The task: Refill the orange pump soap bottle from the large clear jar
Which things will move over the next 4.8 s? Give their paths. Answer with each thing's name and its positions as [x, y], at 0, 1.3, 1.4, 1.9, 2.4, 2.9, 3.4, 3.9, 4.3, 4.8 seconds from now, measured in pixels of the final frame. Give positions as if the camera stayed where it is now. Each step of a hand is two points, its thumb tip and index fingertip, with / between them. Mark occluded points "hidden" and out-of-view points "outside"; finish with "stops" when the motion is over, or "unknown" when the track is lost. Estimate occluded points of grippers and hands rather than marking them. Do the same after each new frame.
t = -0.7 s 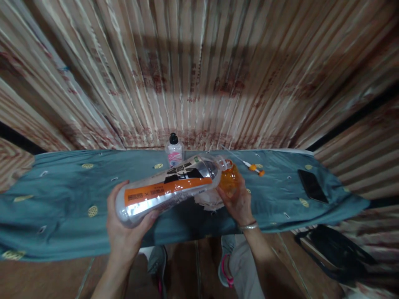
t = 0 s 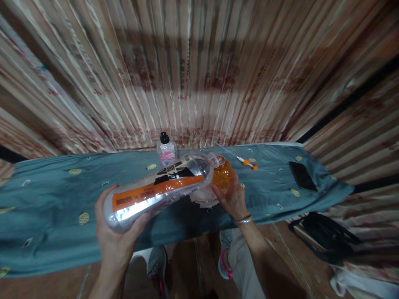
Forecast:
left hand: [147, 210]/[115, 186] [152, 211]/[120, 185] [153, 210]/[121, 184] [157, 209]/[125, 185] [157, 209]/[125, 186] [155, 210]/[123, 184] stops

